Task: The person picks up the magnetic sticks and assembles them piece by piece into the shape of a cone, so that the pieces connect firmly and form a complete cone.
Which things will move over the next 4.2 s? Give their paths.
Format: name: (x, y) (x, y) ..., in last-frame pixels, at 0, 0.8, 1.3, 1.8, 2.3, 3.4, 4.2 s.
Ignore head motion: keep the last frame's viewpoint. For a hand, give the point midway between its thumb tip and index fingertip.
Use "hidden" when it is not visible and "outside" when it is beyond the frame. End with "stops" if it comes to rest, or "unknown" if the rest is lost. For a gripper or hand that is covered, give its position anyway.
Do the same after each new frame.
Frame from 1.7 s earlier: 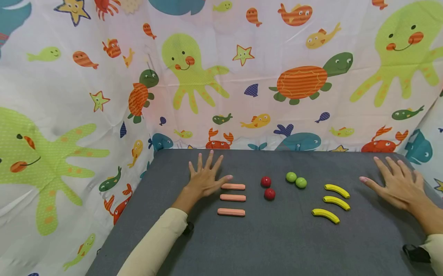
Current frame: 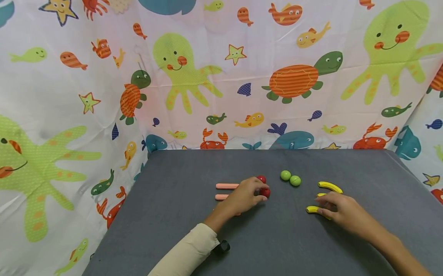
red magnetic ball: (266, 192) (265, 197) (270, 201) (278, 212) (282, 215) (282, 214) (290, 216)
curved yellow magnetic stick: (319, 210) (320, 212) (318, 213) (304, 216) (299, 219) (295, 230) (283, 231)
left hand: (269, 192) (269, 197) (274, 202) (282, 211) (285, 215) (283, 228) (280, 233)
right hand: (315, 207) (316, 213) (313, 214) (300, 216) (295, 220) (282, 212) (289, 215)

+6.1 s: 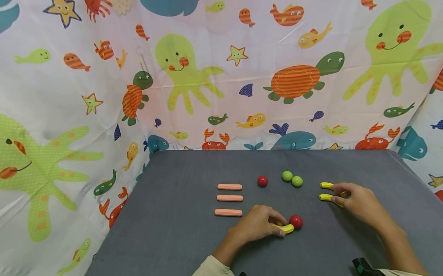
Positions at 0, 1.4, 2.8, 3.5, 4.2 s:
curved yellow magnetic stick: (284, 229) (283, 232) (285, 230) (294, 235) (308, 240)
curved yellow magnetic stick: (330, 199) (320, 202) (304, 206) (303, 206) (292, 207)
left hand: (287, 228) (284, 232) (284, 230) (288, 236) (302, 245)
right hand: (330, 194) (317, 199) (302, 203) (301, 204) (292, 205)

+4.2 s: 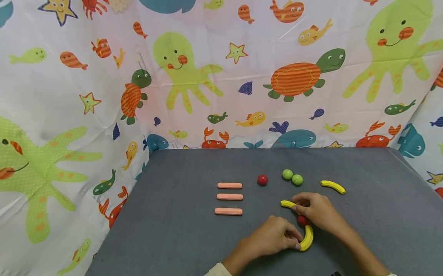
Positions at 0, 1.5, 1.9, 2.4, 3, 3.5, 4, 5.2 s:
red magnetic ball: (262, 179) (263, 179) (263, 179) (264, 187) (272, 199) (276, 200) stops
left hand: (302, 244) (266, 178) (268, 179) (269, 186) (276, 198) (280, 199) (281, 199) (301, 240)
right hand: (292, 204) (290, 205) (291, 204) (291, 204) (292, 203) (292, 203) (292, 204) (275, 196)

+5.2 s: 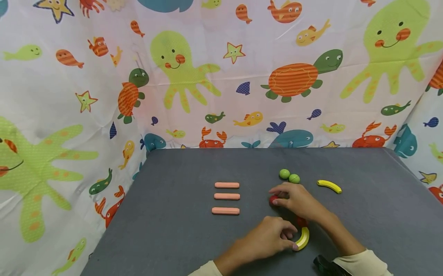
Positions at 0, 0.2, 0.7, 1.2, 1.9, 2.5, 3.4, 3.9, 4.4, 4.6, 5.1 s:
red magnetic ball: (301, 222) (301, 224) (302, 228) (298, 232) (282, 224) (272, 218) (261, 204) (259, 204) stops
red magnetic ball: (274, 200) (277, 199) (288, 198) (300, 203) (305, 209) (301, 213) (290, 213) stops
curved yellow magnetic stick: (304, 239) (301, 240) (293, 241) (281, 233) (267, 217) (264, 206) (260, 192) stops
curved yellow magnetic stick: hidden hidden (303, 213) (307, 220) (299, 225) (289, 225) (274, 217) (277, 218) hidden hidden hidden
left hand: (298, 239) (297, 242) (289, 241) (277, 228) (270, 206) (267, 196) (265, 186) (285, 200) (294, 211) stops
right hand: (272, 196) (274, 195) (284, 195) (294, 199) (302, 208) (299, 211) (290, 212) (297, 197) (311, 181) (319, 180) (324, 183)

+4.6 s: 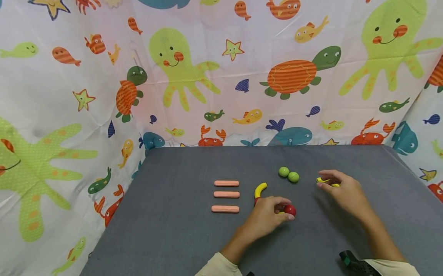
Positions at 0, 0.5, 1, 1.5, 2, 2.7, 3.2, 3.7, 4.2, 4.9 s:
red magnetic ball: (257, 201) (256, 201) (256, 202) (255, 201) (254, 201) (254, 202) (254, 202) (255, 202) (271, 211) (280, 221)
red magnetic ball: (290, 211) (289, 212) (290, 214) (288, 214) (288, 211) (288, 212) (288, 211) (289, 212) (300, 213) (307, 213)
curved yellow magnetic stick: (260, 189) (259, 189) (261, 189) (260, 189) (258, 189) (258, 189) (258, 189) (259, 189) (265, 198) (270, 209)
curved yellow magnetic stick: hidden hidden hidden hidden hidden hidden hidden hidden (285, 219) (298, 226)
curved yellow magnetic stick: (329, 182) (328, 182) (325, 188) (323, 195) (313, 196) (301, 200) (300, 200) (300, 201) (307, 200) (300, 198)
left hand: (293, 209) (292, 209) (291, 212) (290, 211) (290, 209) (290, 210) (290, 210) (289, 207) (275, 194) (272, 201)
right hand: (318, 178) (323, 181) (321, 187) (318, 192) (310, 190) (298, 193) (296, 193) (297, 194) (303, 194) (299, 195)

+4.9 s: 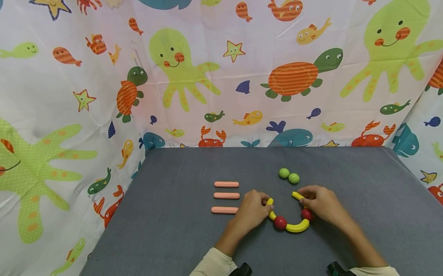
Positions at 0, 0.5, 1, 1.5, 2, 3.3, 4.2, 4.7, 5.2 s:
green magnetic ball: (284, 173) (284, 173) (284, 173) (284, 173) (285, 173) (278, 177) (282, 190) (285, 194) (287, 194)
left hand: (273, 202) (274, 201) (275, 200) (281, 180) (286, 171) (282, 176) (285, 190) (289, 193) (289, 193)

